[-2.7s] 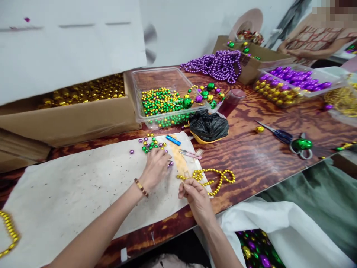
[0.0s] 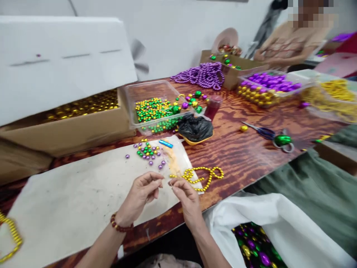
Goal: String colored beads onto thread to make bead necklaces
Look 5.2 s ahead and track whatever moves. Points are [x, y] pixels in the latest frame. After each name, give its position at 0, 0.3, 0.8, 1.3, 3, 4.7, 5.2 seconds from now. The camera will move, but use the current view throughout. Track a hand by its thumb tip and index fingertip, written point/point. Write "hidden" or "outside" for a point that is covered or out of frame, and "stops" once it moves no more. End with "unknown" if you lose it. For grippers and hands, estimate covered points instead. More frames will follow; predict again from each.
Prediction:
long beading needle: [166, 179] [151, 187] [146, 192] [146, 193] hidden hidden hidden
white thread: [170, 184] [151, 189] [143, 194] [142, 193] [151, 227] hidden hidden
left hand: [163, 181]/[163, 179] [146, 193]/[150, 187] [141, 197]/[146, 192] [140, 197]/[144, 193] [123, 223]/[137, 220] unknown
right hand: [173, 186]/[172, 191] [153, 190]/[154, 195] [145, 194]/[145, 201] [144, 194]/[144, 200] [165, 207]/[161, 201] [103, 123]/[106, 121] [105, 126]/[107, 126]

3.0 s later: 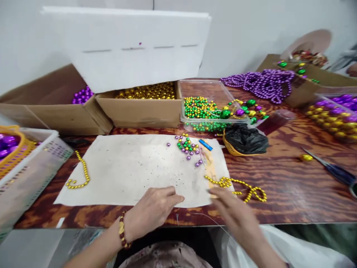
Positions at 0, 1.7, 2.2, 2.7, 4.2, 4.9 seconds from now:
right hand: [216, 203]/[208, 196] [158, 108]/[159, 107] [158, 111]/[159, 112] [160, 111]/[157, 113] [87, 141]/[92, 144] outside

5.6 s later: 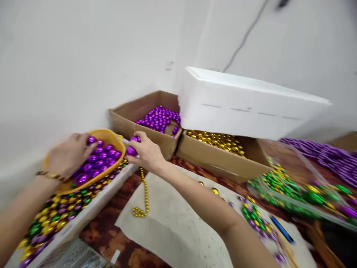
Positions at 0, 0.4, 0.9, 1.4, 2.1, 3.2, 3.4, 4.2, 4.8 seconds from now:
white foam box: [245, 106] [245, 106] [245, 106] [248, 106] [283, 80] [304, 86] [313, 86] [310, 85] [275, 87]
large purple bead: hidden [190, 174] [196, 188] stops
large purple bead: [134, 141] [221, 189] [209, 201] [215, 207] stops
large purple bead: [132, 151] [219, 198] [206, 212] [210, 213] stops
large green bead: hidden hidden hidden hidden [216, 118] [193, 122] [194, 123] [203, 108] hidden
large green bead: hidden hidden hidden hidden [229, 120] [211, 122] [211, 122] hidden hidden
right hand: [129, 159]/[130, 150] [214, 200]/[214, 194] [205, 221]/[203, 204] [258, 107]/[270, 92] [275, 137]/[276, 133] [272, 147]/[274, 145] [272, 148]/[273, 147] [285, 131]/[276, 137] [242, 133]/[233, 121]

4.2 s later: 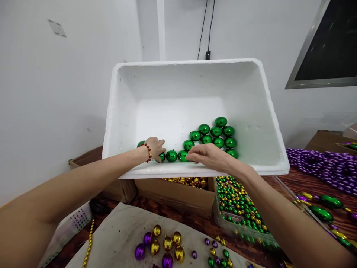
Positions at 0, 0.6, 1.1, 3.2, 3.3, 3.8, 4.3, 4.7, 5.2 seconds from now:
white foam box: [192, 119] [191, 119] [187, 116] [178, 139] stops
large green bead: [142, 145] hidden hidden hidden hidden [133, 225] [129, 229] stops
large green bead: [161, 157] [161, 156] [162, 149] [147, 203] [146, 203] [146, 203] [148, 204] stops
large green bead: [172, 156] [171, 156] [171, 155] [165, 123] [144, 156] [154, 208] [155, 215] stops
large green bead: [184, 156] [184, 158] [185, 156] [166, 110] [160, 172] [166, 201] [171, 225] stops
left hand: [162, 162]/[163, 152] [161, 161]/[163, 154] [162, 154]/[159, 147] [149, 207]/[146, 201] [149, 205]/[144, 200] [148, 205]/[142, 196] [144, 262]/[145, 243] outside outside
right hand: [186, 156]/[189, 162] [177, 160]/[173, 150] [170, 160]/[172, 151] [162, 122]/[158, 115] [151, 164]/[147, 152] [156, 217]/[158, 202] outside outside outside

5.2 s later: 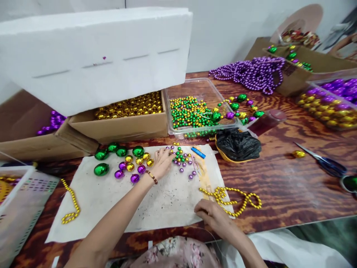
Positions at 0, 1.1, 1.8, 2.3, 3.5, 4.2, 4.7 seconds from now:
long beading needle: hidden [166, 191] [170, 181] hidden [151, 184] [149, 185] [149, 186]
large purple bead: [145, 181] [145, 181] [145, 181] [145, 181] [134, 172] [131, 168] [136, 173]
small green bead: hidden [148, 167] [157, 187] [164, 201] stops
left hand: [169, 161]/[176, 158] [148, 166]/[150, 164] [165, 179]/[168, 182] [147, 180]/[147, 175] [132, 174]/[132, 164] [128, 169]/[129, 161] [133, 177]/[132, 166]
right hand: [198, 210]/[196, 216] [175, 204]/[170, 206] [172, 187]/[170, 188] [178, 177]/[179, 181] [159, 197]/[155, 199] [156, 198]/[152, 201] [152, 195]/[147, 197]

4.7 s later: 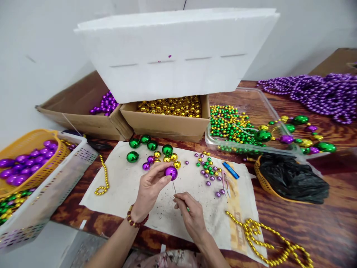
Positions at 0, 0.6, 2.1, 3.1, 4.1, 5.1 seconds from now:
long beading needle: [175, 188] [170, 186] [198, 183] [201, 182] [182, 176] [182, 176]
large purple bead: [171, 173] [165, 169] [201, 194] [204, 193] [188, 192] [188, 192]
left hand: [169, 176]/[170, 165] [165, 171]/[164, 161] [199, 164]/[202, 164] [199, 161]/[201, 159] [180, 159]/[180, 157] [180, 162]/[178, 158]
right hand: [178, 200]/[173, 200] [177, 200]/[171, 202] [199, 205]/[195, 207] [204, 205]/[199, 205] [192, 205]/[187, 205] [191, 204]/[187, 204]

